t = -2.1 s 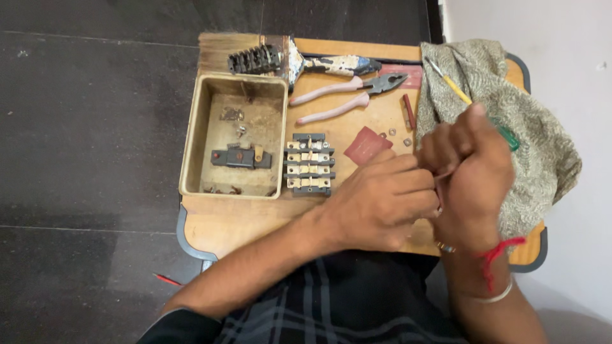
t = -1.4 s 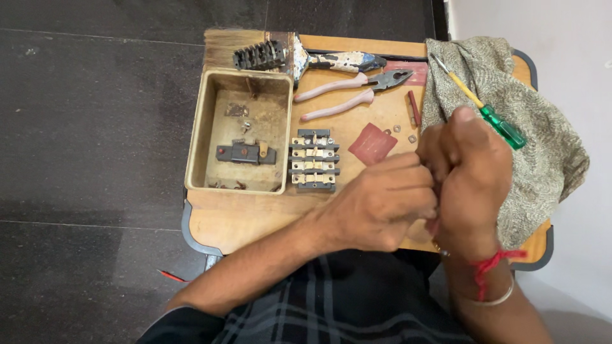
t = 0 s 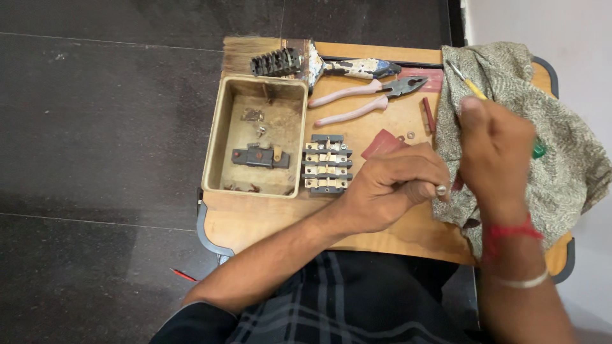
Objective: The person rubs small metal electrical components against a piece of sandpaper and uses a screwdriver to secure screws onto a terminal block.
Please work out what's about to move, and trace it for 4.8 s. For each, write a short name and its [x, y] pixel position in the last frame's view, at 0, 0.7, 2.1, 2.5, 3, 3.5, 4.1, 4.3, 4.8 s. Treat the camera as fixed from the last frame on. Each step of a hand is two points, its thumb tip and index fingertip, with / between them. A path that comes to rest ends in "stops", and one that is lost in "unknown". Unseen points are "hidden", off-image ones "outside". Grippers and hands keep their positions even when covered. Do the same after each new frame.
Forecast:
small metal screw: [441, 190] [392, 170] [412, 202] [417, 208] [422, 204] [424, 202] [418, 200] [416, 199] [415, 211]
folded strip of red sandpaper: [458, 180] [415, 150] stops
left hand: [437, 191]/[441, 193] [384, 180]/[396, 163] [405, 210]/[412, 193] [411, 215]/[419, 199] [411, 219]/[411, 201] [405, 212]/[414, 199] [405, 216]/[403, 203] [405, 215]/[404, 205] [408, 217]/[409, 200]
right hand: [472, 99]/[467, 138] [389, 198]/[393, 185] [427, 204]/[417, 189] [422, 211]/[422, 188] [428, 217]/[430, 192] [433, 214]/[431, 194] [428, 208]/[449, 197] [428, 208]/[448, 195] [430, 223]/[444, 201]

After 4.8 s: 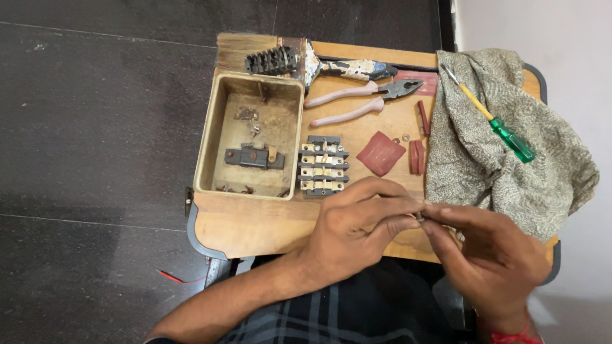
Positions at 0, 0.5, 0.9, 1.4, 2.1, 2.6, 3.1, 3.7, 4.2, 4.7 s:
small metal screw: [420, 216] [417, 215] [400, 219] [368, 165] [355, 164] [357, 165] [359, 166] [364, 166] stops
left hand: [414, 221]/[416, 205] [406, 226]/[412, 211] [393, 225]/[396, 204] [333, 199]/[329, 164] [340, 208]/[333, 158] [345, 210]/[335, 161] [348, 205]/[337, 160] [352, 204]/[344, 162] stops
right hand: [433, 227]/[448, 206] [423, 219]/[442, 209] [409, 233]/[410, 213] [379, 163]/[369, 162] [367, 163]/[363, 168] [366, 163]/[365, 170] [369, 164]/[366, 172] [374, 166]/[364, 169] [373, 167]/[365, 168] [376, 164]/[371, 170]

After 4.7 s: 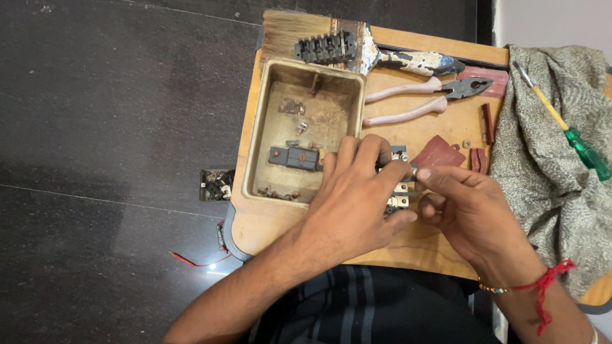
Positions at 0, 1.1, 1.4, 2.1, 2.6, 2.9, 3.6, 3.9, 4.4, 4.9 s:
green-handled screwdriver: [567, 130] [567, 130] [567, 130] [567, 130] [567, 130] [552, 133] [550, 126] [548, 122] [544, 111] [553, 119]
patterned grey-green cloth: [557, 165] [557, 165] [557, 165] [557, 165] [557, 165] [545, 177] outside outside stops
right hand: [429, 173]/[421, 179] [427, 169]/[423, 184] [426, 169]/[423, 181] [419, 171]/[421, 178] [570, 150]/[581, 146] [584, 182]/[587, 160] unknown

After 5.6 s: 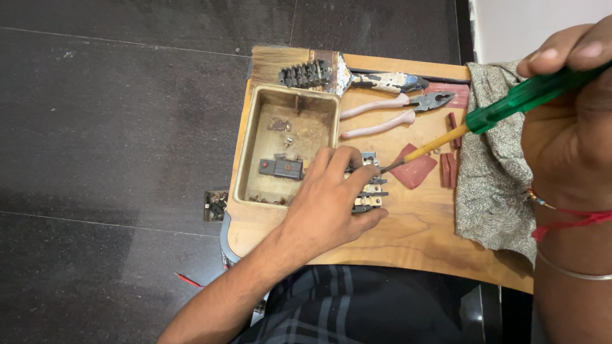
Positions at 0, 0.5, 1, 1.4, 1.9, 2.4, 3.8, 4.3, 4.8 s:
green-handled screwdriver: [474, 123] [452, 135] [475, 151] [462, 159] [457, 151] [478, 156] [443, 136] [446, 147] [456, 154]
left hand: [380, 215]/[375, 171] [382, 215]/[376, 171] [390, 212]/[380, 172] [399, 179]/[392, 166] [397, 171]/[399, 153] [413, 174]/[408, 155] [356, 223]/[355, 149] [362, 225]/[357, 153] [357, 225]/[358, 152]
right hand: [609, 66]/[586, 66] [572, 85]/[574, 83] [439, 130]/[512, 67] [427, 154]/[439, 92] [410, 141]/[447, 70] [407, 137]/[443, 64] [422, 114]/[443, 53] [427, 133]/[436, 73] [418, 112]/[440, 57]

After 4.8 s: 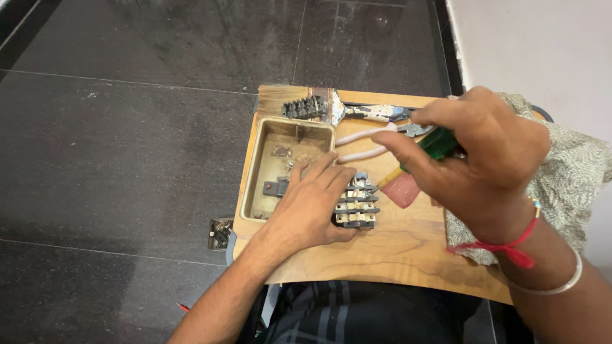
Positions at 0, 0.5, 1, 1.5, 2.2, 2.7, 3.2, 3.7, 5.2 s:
green-handled screwdriver: [417, 160] [402, 148] [400, 145] [399, 147] [399, 147] [404, 148] [404, 146] [401, 145] [408, 139]
right hand: [394, 131]/[406, 88] [393, 121]/[416, 79] [390, 140]/[407, 76] [381, 138]/[403, 82] [386, 142]/[396, 81] [378, 147]/[391, 87] [391, 130]/[409, 76] [394, 137]/[404, 86] [395, 137]/[430, 84]

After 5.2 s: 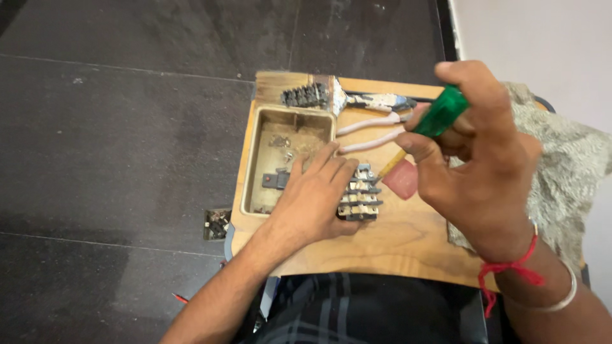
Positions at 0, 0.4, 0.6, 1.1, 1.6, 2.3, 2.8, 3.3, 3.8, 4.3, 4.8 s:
green-handled screwdriver: [420, 132] [402, 128] [426, 126] [414, 143] [437, 105] [412, 126] [420, 136] [408, 132] [409, 145] [431, 130] [432, 129]
right hand: [405, 130]/[448, 73] [400, 122]/[413, 69] [419, 121]/[464, 64] [422, 139]/[441, 88] [442, 93]/[471, 31] [416, 118]/[436, 58] [407, 123]/[450, 85] [401, 122]/[414, 86] [409, 156]/[375, 116] [429, 121]/[473, 73] [433, 116]/[479, 67]

